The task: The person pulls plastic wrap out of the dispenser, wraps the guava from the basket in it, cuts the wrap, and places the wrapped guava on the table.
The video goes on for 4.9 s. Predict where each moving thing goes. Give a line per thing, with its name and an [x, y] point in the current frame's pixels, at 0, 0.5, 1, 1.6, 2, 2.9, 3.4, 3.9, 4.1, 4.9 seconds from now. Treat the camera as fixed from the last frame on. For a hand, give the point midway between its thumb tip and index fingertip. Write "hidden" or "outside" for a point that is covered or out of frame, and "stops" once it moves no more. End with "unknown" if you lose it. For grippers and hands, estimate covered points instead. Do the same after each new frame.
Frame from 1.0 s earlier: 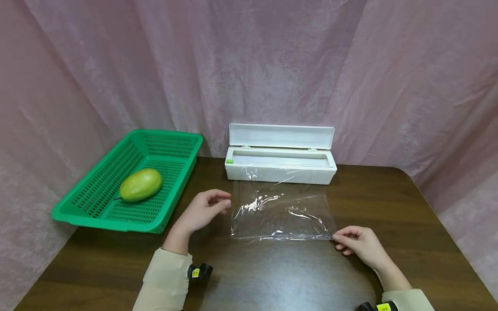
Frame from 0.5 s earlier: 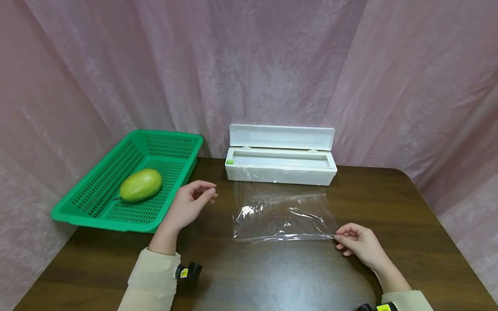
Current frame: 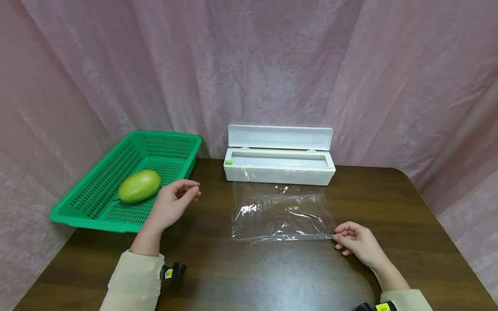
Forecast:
green guava: [139, 186] [139, 186] [139, 186] [139, 186] [142, 184] [142, 184] [143, 184] [141, 185] [143, 186] [149, 186]
left hand: [198, 187] [184, 184] [170, 181] [154, 180] [148, 179] [144, 178] [146, 182] [143, 183] [142, 183] [148, 185]

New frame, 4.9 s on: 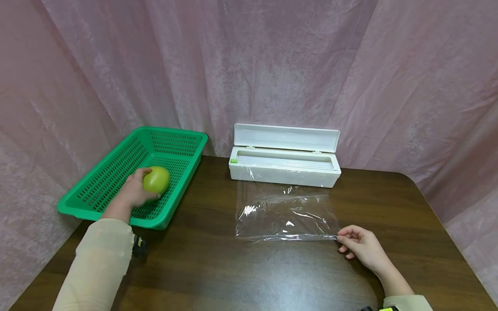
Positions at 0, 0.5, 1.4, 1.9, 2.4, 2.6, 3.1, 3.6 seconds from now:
green guava: [155, 181] [160, 181] [165, 184] [165, 184] [162, 184] [162, 184] [159, 179] [156, 167]
left hand: [153, 180] [157, 181] [164, 184] [165, 183] [164, 182] [164, 182] [158, 174] [155, 163]

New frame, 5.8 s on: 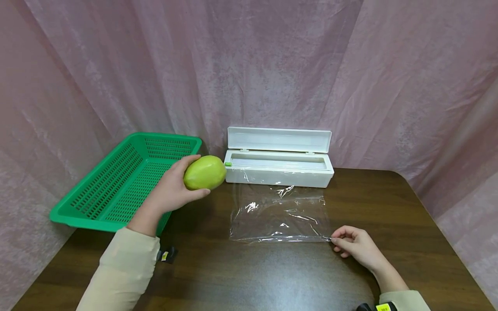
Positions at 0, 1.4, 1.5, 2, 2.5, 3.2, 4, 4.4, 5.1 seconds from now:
green guava: [205, 174] [239, 187] [241, 188] [249, 191] [259, 197] [271, 203] [284, 204] stops
left hand: [203, 173] [237, 187] [239, 188] [246, 191] [256, 197] [268, 203] [281, 205] stops

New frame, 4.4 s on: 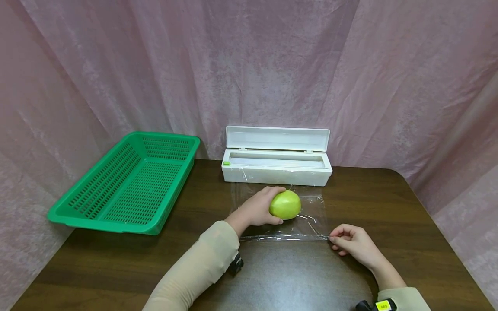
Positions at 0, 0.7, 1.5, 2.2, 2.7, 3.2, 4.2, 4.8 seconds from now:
clear plastic wrap sheet: [279, 215] [279, 215] [279, 214] [279, 213] [280, 213] [281, 211] [281, 207] [282, 204]
left hand: [282, 204] [281, 205] [263, 203] [245, 222] [239, 240] [236, 236] [234, 223] [235, 212]
right hand: [327, 238] [327, 237] [327, 237] [327, 238] [327, 238] [328, 237] [332, 224] [329, 209]

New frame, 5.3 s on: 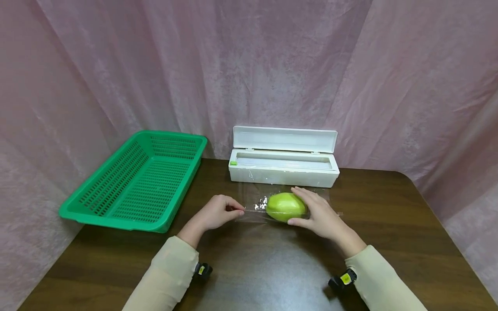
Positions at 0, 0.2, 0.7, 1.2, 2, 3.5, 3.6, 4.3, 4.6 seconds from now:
green guava: [286, 207] [287, 207] [287, 205] [287, 204] [288, 201] [287, 192] [288, 192] [287, 197] [287, 199]
clear plastic wrap sheet: [286, 205] [286, 205] [284, 202] [284, 200] [285, 198] [286, 190] [286, 190] [286, 193] [286, 195]
left hand: [242, 212] [241, 211] [248, 198] [283, 212] [282, 209] [281, 194] [282, 193] [280, 197] [280, 199]
right hand: [288, 205] [285, 202] [285, 197] [285, 194] [285, 189] [285, 193] [285, 192] [284, 197] [284, 199]

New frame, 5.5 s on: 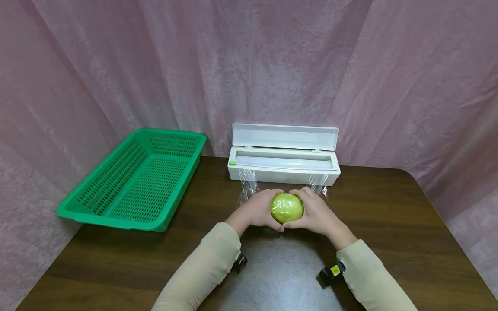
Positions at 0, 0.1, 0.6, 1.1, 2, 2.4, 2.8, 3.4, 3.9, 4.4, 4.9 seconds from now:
green guava: [287, 208] [287, 208] [287, 211] [288, 215] [288, 212] [286, 210] [285, 206] [291, 201] [290, 192] stops
clear plastic wrap sheet: [286, 200] [286, 200] [286, 203] [286, 206] [287, 204] [285, 202] [285, 199] [289, 195] stops
left hand: [282, 209] [282, 209] [282, 212] [282, 215] [280, 214] [281, 211] [280, 202] [284, 199] [281, 192] stops
right hand: [284, 209] [284, 210] [283, 212] [284, 215] [281, 211] [282, 211] [283, 207] [286, 201] [288, 192] [289, 192] [289, 196]

